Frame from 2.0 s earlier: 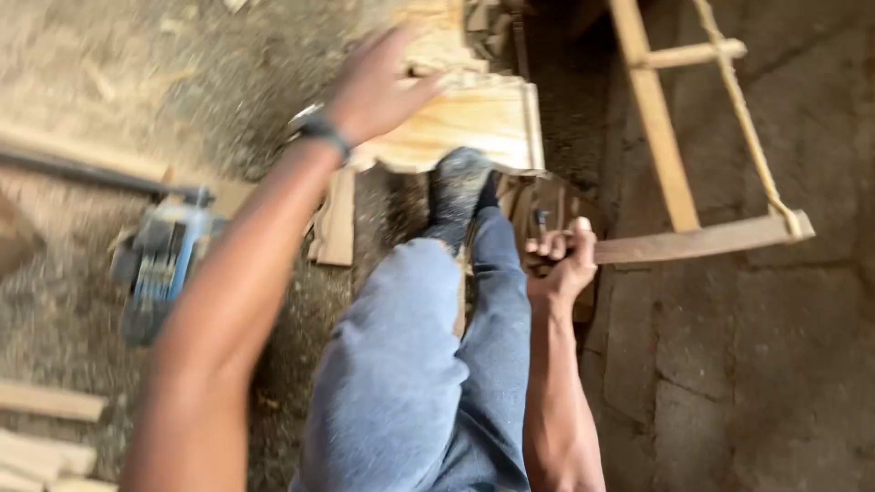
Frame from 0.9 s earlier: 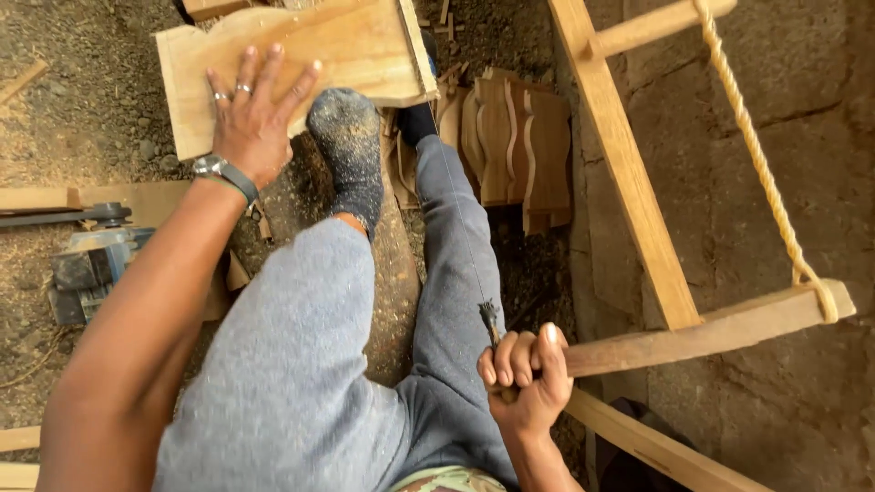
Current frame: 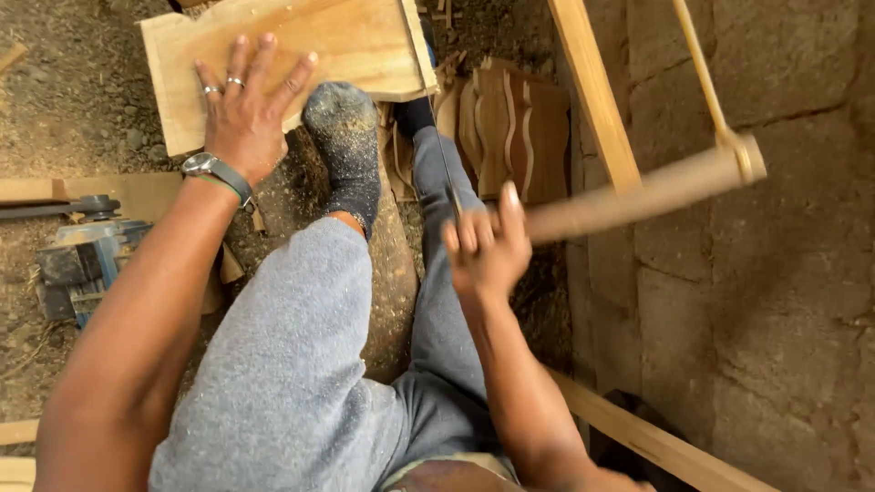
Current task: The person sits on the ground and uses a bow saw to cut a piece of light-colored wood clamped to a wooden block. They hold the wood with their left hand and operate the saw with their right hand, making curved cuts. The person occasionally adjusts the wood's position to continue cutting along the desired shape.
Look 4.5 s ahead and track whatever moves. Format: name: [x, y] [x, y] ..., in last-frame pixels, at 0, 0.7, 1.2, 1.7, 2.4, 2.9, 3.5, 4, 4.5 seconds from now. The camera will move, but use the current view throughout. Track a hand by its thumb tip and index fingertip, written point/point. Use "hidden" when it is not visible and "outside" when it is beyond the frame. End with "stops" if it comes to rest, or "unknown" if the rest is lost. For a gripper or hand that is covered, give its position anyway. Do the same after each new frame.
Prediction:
wooden bow saw: [599, 109] [595, 109] [619, 165] [602, 107] [603, 66] [598, 114] [615, 154] [620, 165] [603, 103]
left hand: [258, 121]/[312, 57] [248, 117]/[312, 52] [245, 109]/[305, 49] [243, 128]/[307, 57] [237, 119]/[304, 52] [247, 109]/[310, 49] [255, 123]/[307, 50] stops
right hand: [510, 188]/[501, 237] [506, 177]/[493, 234] [545, 322]/[524, 371] [497, 175]/[485, 225] [502, 114]/[491, 156] [512, 192]/[504, 249] [532, 261]/[517, 315] [527, 253]/[518, 303] [501, 132]/[487, 168]

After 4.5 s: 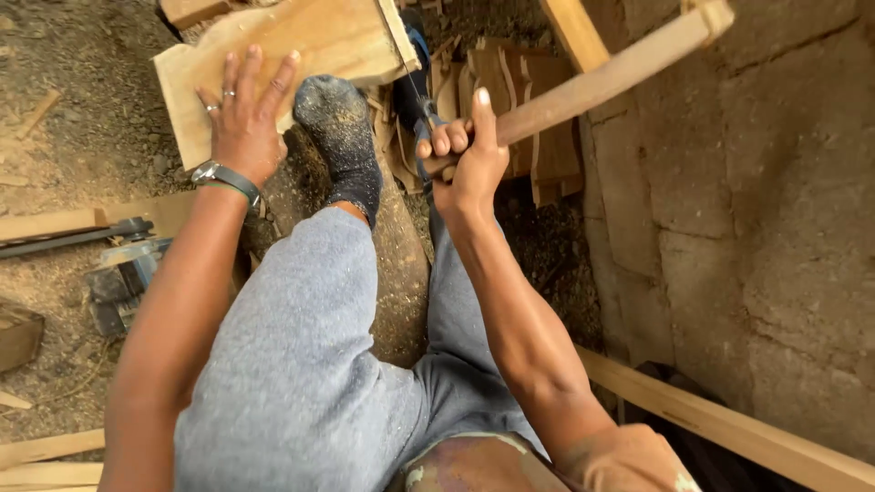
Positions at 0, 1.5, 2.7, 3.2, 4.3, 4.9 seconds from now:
wooden bow saw: [581, 48] [590, 103] outside [588, 29] [611, 108] [559, 6]
light wooden board with curved edges: [284, 68] [281, 89] [270, 59] [287, 59] [284, 64] [280, 76]
right hand: [484, 96]/[476, 135] [544, 281]/[535, 334] [472, 75]/[468, 127] [493, 100]/[495, 155] [531, 227]/[529, 285] [450, 43]/[451, 77]

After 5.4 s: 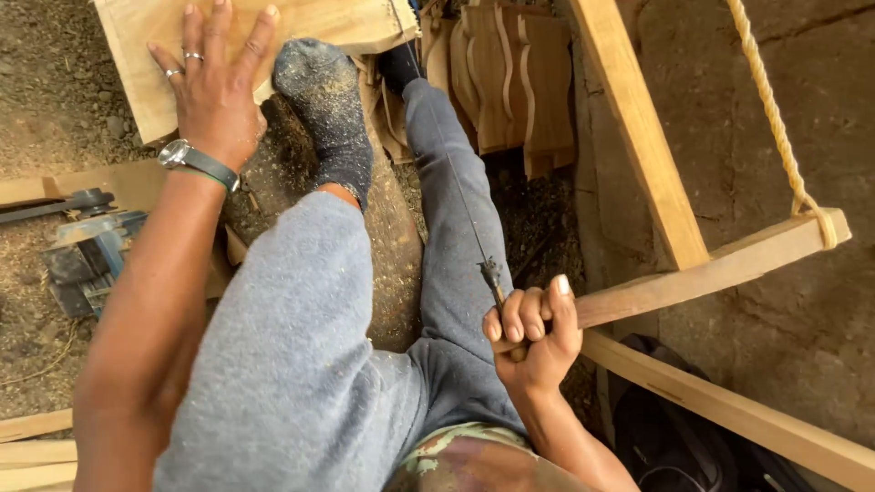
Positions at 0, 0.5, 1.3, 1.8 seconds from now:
wooden bow saw: [640, 130] [619, 37] [610, 19] [577, 19]
right hand: [559, 281]/[543, 335] [487, 87]/[483, 128] [503, 98]/[499, 150] [497, 108]/[497, 164]

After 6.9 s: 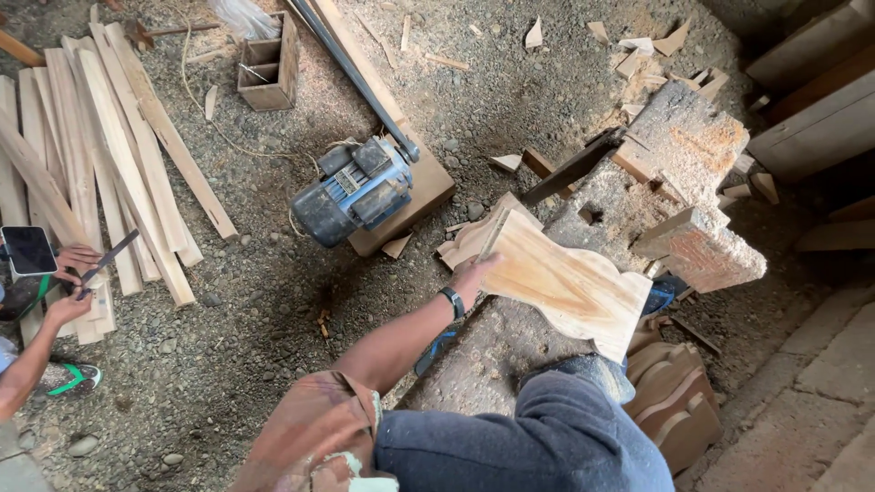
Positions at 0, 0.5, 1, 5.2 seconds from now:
light wooden board with curved edges: [554, 277] [582, 280] [638, 280] [663, 248]
left hand: [503, 254]/[491, 256] [540, 243]/[529, 251] [557, 227]/[558, 234] [699, 275]/[720, 261]

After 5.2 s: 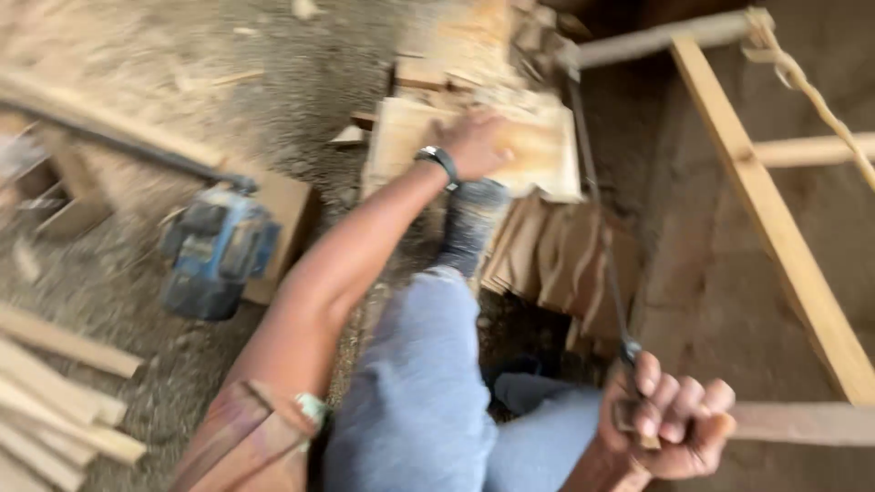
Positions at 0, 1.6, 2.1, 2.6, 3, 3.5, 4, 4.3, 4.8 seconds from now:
wooden bow saw: [755, 184] [704, 239] [696, 220] [699, 191] [720, 213] [693, 171] [704, 214] [692, 187] [677, 166]
right hand: [725, 417]/[699, 427] [653, 389]/[635, 411] [643, 330]/[630, 351] [660, 266]/[630, 259] [661, 394]/[653, 409] [634, 261]/[607, 295] [643, 375]/[627, 408] [630, 314]/[605, 355] [622, 291]/[606, 311]

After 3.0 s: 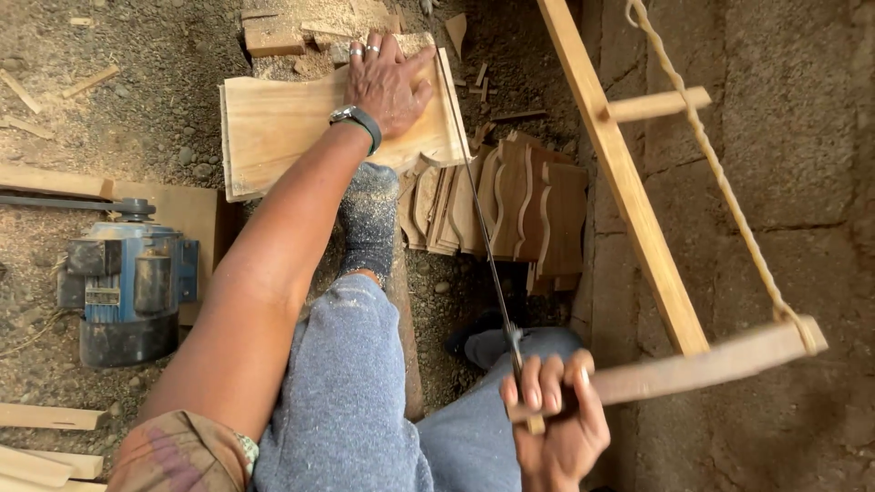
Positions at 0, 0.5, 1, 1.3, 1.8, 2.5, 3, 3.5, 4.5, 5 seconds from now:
wooden bow saw: [615, 150] [584, 101] [604, 151] [587, 120] [570, 96] [550, 95] [568, 111] [578, 159] [575, 148] [574, 148]
light wooden board with curved edges: [344, 126] [340, 125] [340, 124] [337, 124] [349, 123] [334, 119] [319, 124] stops
left hand: [422, 83]/[430, 47] [422, 81]/[428, 45] [424, 84]/[429, 50] [424, 85]/[427, 50] [271, 108]/[241, 98] [253, 112]/[220, 100] [251, 133]/[194, 122] [249, 143]/[217, 141] [252, 144]/[220, 141] [251, 139]/[207, 134]
right hand: [578, 371]/[573, 389] [540, 220]/[518, 265] [565, 346]/[552, 387] [547, 279]/[527, 330] [541, 250]/[526, 277] [519, 249]/[499, 275] [526, 269]/[509, 295] [585, 400]/[539, 397] [546, 328]/[527, 372] [538, 313]/[515, 344]

